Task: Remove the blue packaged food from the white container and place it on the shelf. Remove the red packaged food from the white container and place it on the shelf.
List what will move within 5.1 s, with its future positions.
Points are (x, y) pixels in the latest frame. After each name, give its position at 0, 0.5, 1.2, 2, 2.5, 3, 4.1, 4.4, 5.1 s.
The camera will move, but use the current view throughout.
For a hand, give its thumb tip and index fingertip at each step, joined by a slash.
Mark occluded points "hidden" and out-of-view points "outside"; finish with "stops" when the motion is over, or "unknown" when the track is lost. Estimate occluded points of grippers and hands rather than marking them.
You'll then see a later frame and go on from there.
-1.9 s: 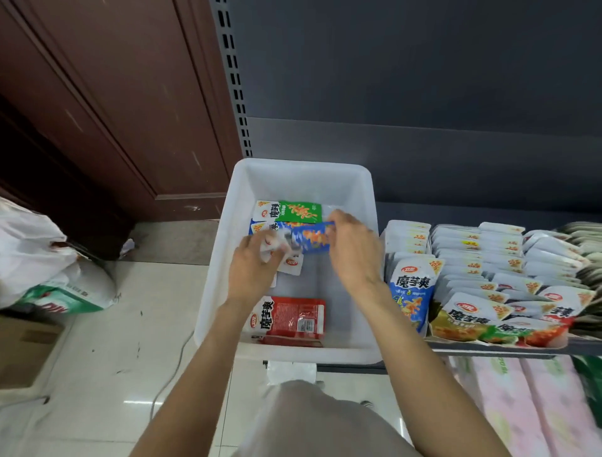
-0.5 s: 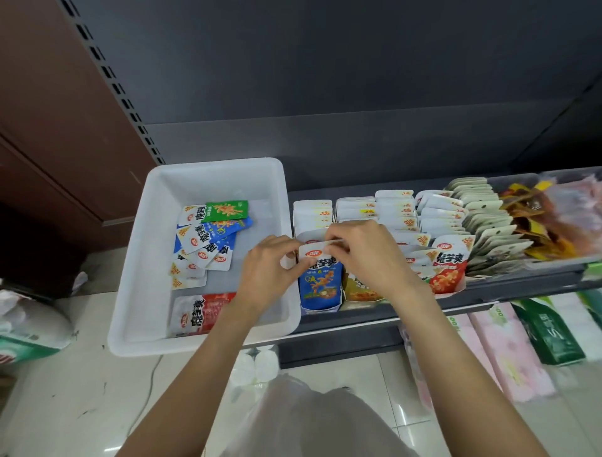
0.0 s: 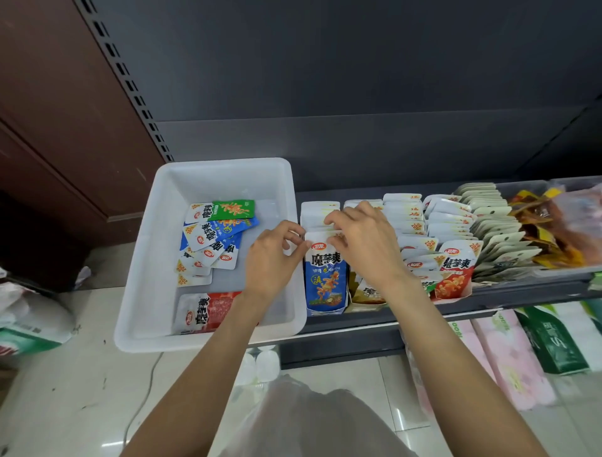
red snack packet: (207, 312) (207, 312) (215, 252) (405, 292) (486, 271) (457, 274) (453, 277) stops
red snack packet: (217, 330) (217, 330) (217, 330) (217, 330) (217, 330) (217, 330) (217, 330) (213, 306) (232, 249)
left hand: (311, 239)/(303, 233) (204, 261)/(207, 259) (212, 249)/(209, 246) (401, 298)/(399, 282) (445, 330)/(447, 297) (443, 316)/(445, 288) (211, 330)/(222, 300) (217, 290)/(236, 282) (192, 254)/(177, 239)
right hand: (334, 238)/(333, 225) (233, 277)/(226, 268) (229, 256)/(236, 259) (417, 287)/(424, 261) (505, 248)/(499, 237) (467, 249)/(469, 243) (225, 320)/(217, 291) (238, 279)/(237, 276) (255, 249)/(255, 245)

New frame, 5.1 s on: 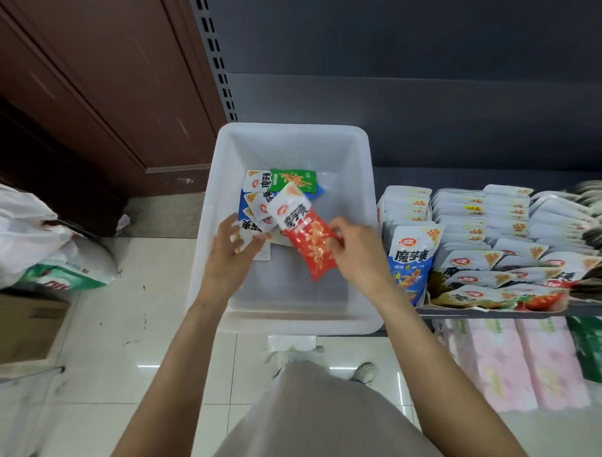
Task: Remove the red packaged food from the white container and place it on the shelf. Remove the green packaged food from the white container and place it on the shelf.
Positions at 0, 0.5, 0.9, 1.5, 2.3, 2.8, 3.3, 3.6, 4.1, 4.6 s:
red snack packet: (305, 231) (464, 281) outside (573, 294) (550, 290) stops
green snack packet: (281, 181) (281, 181) (281, 181) (281, 181) (281, 181) (274, 181) (291, 204) (280, 181) (372, 240) outside
left hand: (263, 232)/(245, 213) (438, 283)/(452, 266) (562, 328)/(573, 312) (540, 336)/(544, 301) (375, 273)/(374, 270) (271, 214)/(272, 194) (277, 214)/(276, 222) (280, 177)/(287, 188) (362, 227)/(369, 225) (511, 329)/(516, 319)
right hand: (328, 233)/(327, 228) (490, 265)/(552, 209) outside outside (493, 275)/(481, 253) (296, 190)/(287, 173) (296, 221)/(301, 211) (284, 223)/(281, 212) (379, 239)/(427, 189) outside

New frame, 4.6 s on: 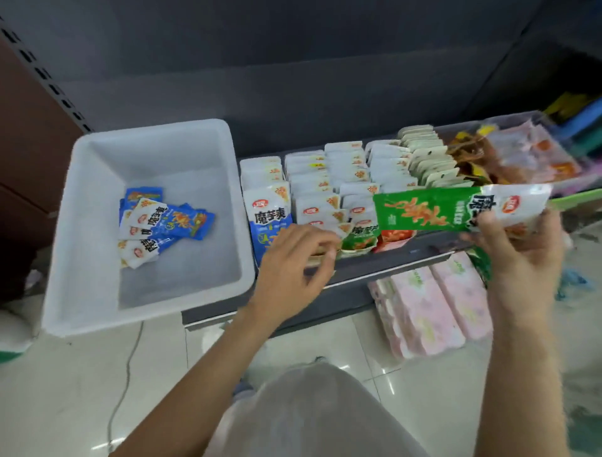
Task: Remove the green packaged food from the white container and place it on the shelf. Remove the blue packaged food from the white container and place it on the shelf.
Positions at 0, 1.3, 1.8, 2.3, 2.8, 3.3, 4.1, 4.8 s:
green snack packet: (456, 208) (365, 233) (360, 234) (355, 235) stops
blue snack packet: (171, 220) (171, 220) (171, 220) (158, 219) (156, 217) (271, 207) (264, 225) (228, 220)
left hand: (330, 246)/(336, 238) (345, 276)/(347, 248) (262, 277)/(272, 275) (152, 245)/(147, 236) (168, 222)/(154, 217) (265, 233)/(254, 236) (254, 223)/(240, 209) (135, 237)/(131, 223)
right hand: (483, 211)/(508, 203) (363, 224)/(358, 215) (339, 239)/(332, 236) (172, 221)/(170, 206) (174, 197)/(176, 193) (270, 186)/(268, 169) (261, 203)/(265, 179) (153, 224)/(156, 211)

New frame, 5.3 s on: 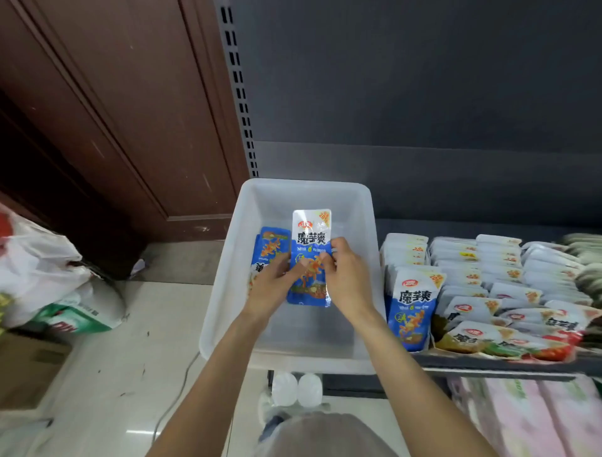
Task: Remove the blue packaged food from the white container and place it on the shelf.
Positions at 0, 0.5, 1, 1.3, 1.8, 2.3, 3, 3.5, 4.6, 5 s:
blue snack packet: (309, 256) (462, 298) (425, 321) (424, 320) (428, 322) (418, 329) (418, 329) hidden hidden hidden
blue snack packet: (292, 287) (292, 287) (292, 287) (292, 287) (292, 287) (283, 283) (394, 278) (422, 322) (415, 316) (422, 317)
left hand: (306, 263)/(308, 258) (429, 313)/(418, 301) (405, 311)/(388, 294) (409, 315)/(396, 299) (407, 304)/(392, 296) (270, 284)/(264, 265) (376, 299)/(371, 287) (407, 333)/(394, 317) (402, 304)/(390, 303) (386, 278)/(373, 283)
right hand: (324, 253)/(326, 251) (473, 290)/(479, 282) (430, 292)/(424, 277) (432, 291)/(417, 274) (429, 287)/(435, 283) (297, 274)/(289, 261) (393, 285)/(401, 268) (449, 308)/(457, 294) (427, 289)/(436, 279) (441, 273)/(437, 259)

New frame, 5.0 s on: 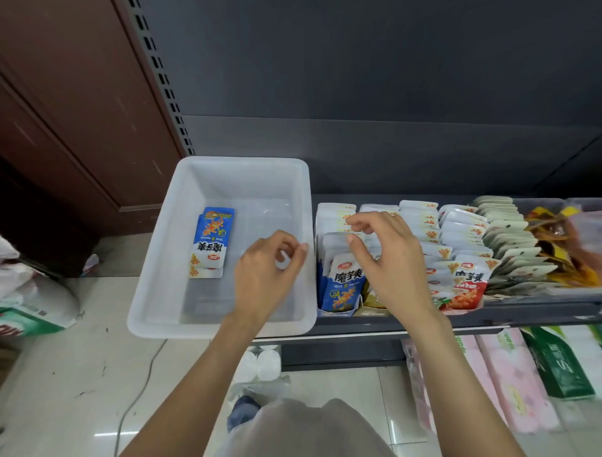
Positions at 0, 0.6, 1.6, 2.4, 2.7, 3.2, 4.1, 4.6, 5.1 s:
blue snack packet: (214, 238) (217, 238) (350, 255) (346, 280) (346, 284) (334, 284) (334, 284) hidden hidden
blue snack packet: (196, 256) (196, 256) (196, 256) (196, 256) (196, 256) (196, 256) (245, 260) (254, 211) (357, 274)
left hand: (306, 242)/(297, 249) (221, 278)/(221, 252) (340, 275)/(329, 256) (336, 293)/(326, 271) (338, 287)/(323, 279) (266, 247)/(264, 248) (242, 279)/(233, 250) (249, 221)/(238, 202) (336, 283)/(331, 276)
right hand: (353, 233)/(350, 221) (234, 247)/(207, 236) (363, 247)/(380, 223) (368, 269)/(370, 254) (362, 269)/(365, 261) (321, 244)/(317, 237) (254, 261)/(248, 244) (271, 217)/(279, 226) (361, 277)/(377, 255)

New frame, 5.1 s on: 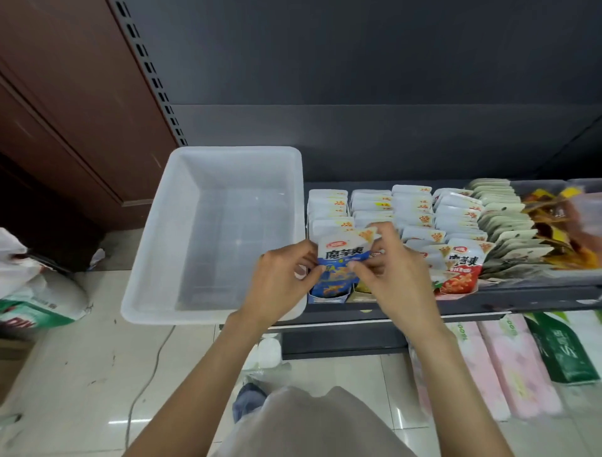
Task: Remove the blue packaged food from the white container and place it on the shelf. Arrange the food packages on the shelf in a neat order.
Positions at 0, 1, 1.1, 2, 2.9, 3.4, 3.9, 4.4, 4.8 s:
blue snack packet: (342, 257) (337, 279) (338, 279) (329, 274) (330, 290) stops
red snack packet: hidden hidden hidden hidden (458, 193) (458, 193) (455, 201) (453, 198) (461, 206)
left hand: (323, 267)/(318, 260) (319, 281)/(313, 267) (315, 286)/(312, 273) (313, 281)/(305, 274) (448, 200)/(453, 189) (430, 195)/(434, 181) (444, 188)/(451, 182) (441, 220)/(431, 217) (438, 201)/(437, 201)
right hand: (347, 260)/(363, 238) (356, 277)/(360, 276) (358, 278)/(362, 278) (343, 264)/(355, 240) (512, 220)/(505, 206) (471, 205)/(469, 186) (486, 228)/(471, 214) (475, 216)/(466, 205) (480, 202)/(466, 195)

